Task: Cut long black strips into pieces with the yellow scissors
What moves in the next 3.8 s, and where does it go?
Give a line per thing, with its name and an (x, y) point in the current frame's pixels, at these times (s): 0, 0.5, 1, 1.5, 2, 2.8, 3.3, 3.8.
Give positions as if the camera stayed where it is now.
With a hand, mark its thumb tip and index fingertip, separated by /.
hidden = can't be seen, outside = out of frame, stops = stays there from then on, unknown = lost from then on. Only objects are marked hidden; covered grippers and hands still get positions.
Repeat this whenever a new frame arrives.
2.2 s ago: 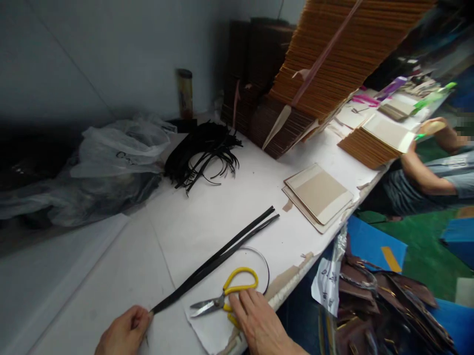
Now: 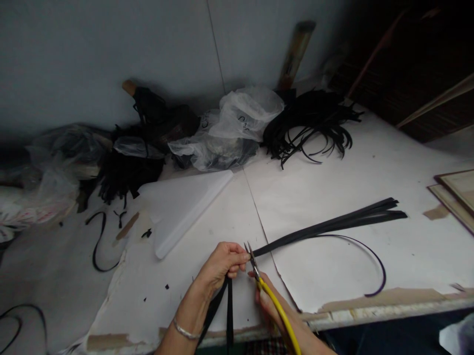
yellow-handled scissors: (261, 281) (260, 280) (262, 276) (266, 289) (282, 271) (287, 268) (287, 268) hidden
bunch of short black strips: (326, 226) (326, 226) (327, 224) (327, 224) (327, 224) (332, 224) (333, 224) (312, 183)
bunch of long black strips: (222, 296) (223, 296) (225, 292) (211, 297) (227, 305) (242, 288) hidden hidden
left hand: (252, 257)/(244, 259) (253, 257)/(246, 258) (254, 254)/(247, 256) (234, 254)/(228, 259) (252, 259)/(247, 263) (264, 253)/(264, 254) (299, 258)/(294, 258) (289, 207)/(284, 212)
right hand: (259, 291)/(251, 272) (257, 288)/(249, 270) (254, 280)/(254, 286) (262, 310)/(260, 279) (310, 267)/(294, 244) (310, 231)/(300, 228) (299, 230)/(290, 226) (339, 168)/(339, 170)

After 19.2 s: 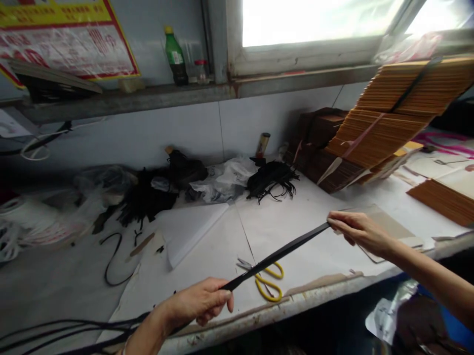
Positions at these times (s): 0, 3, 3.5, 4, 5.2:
bunch of long black strips: (256, 269) hidden (228, 281) (223, 269) (189, 290)

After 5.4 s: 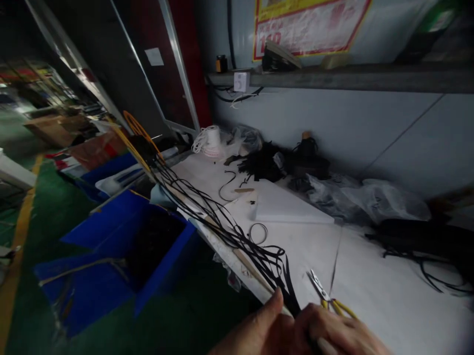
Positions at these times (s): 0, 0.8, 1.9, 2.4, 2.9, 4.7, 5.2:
bunch of long black strips: (263, 264) outside (126, 339) (135, 329) (131, 320) (139, 303) hidden

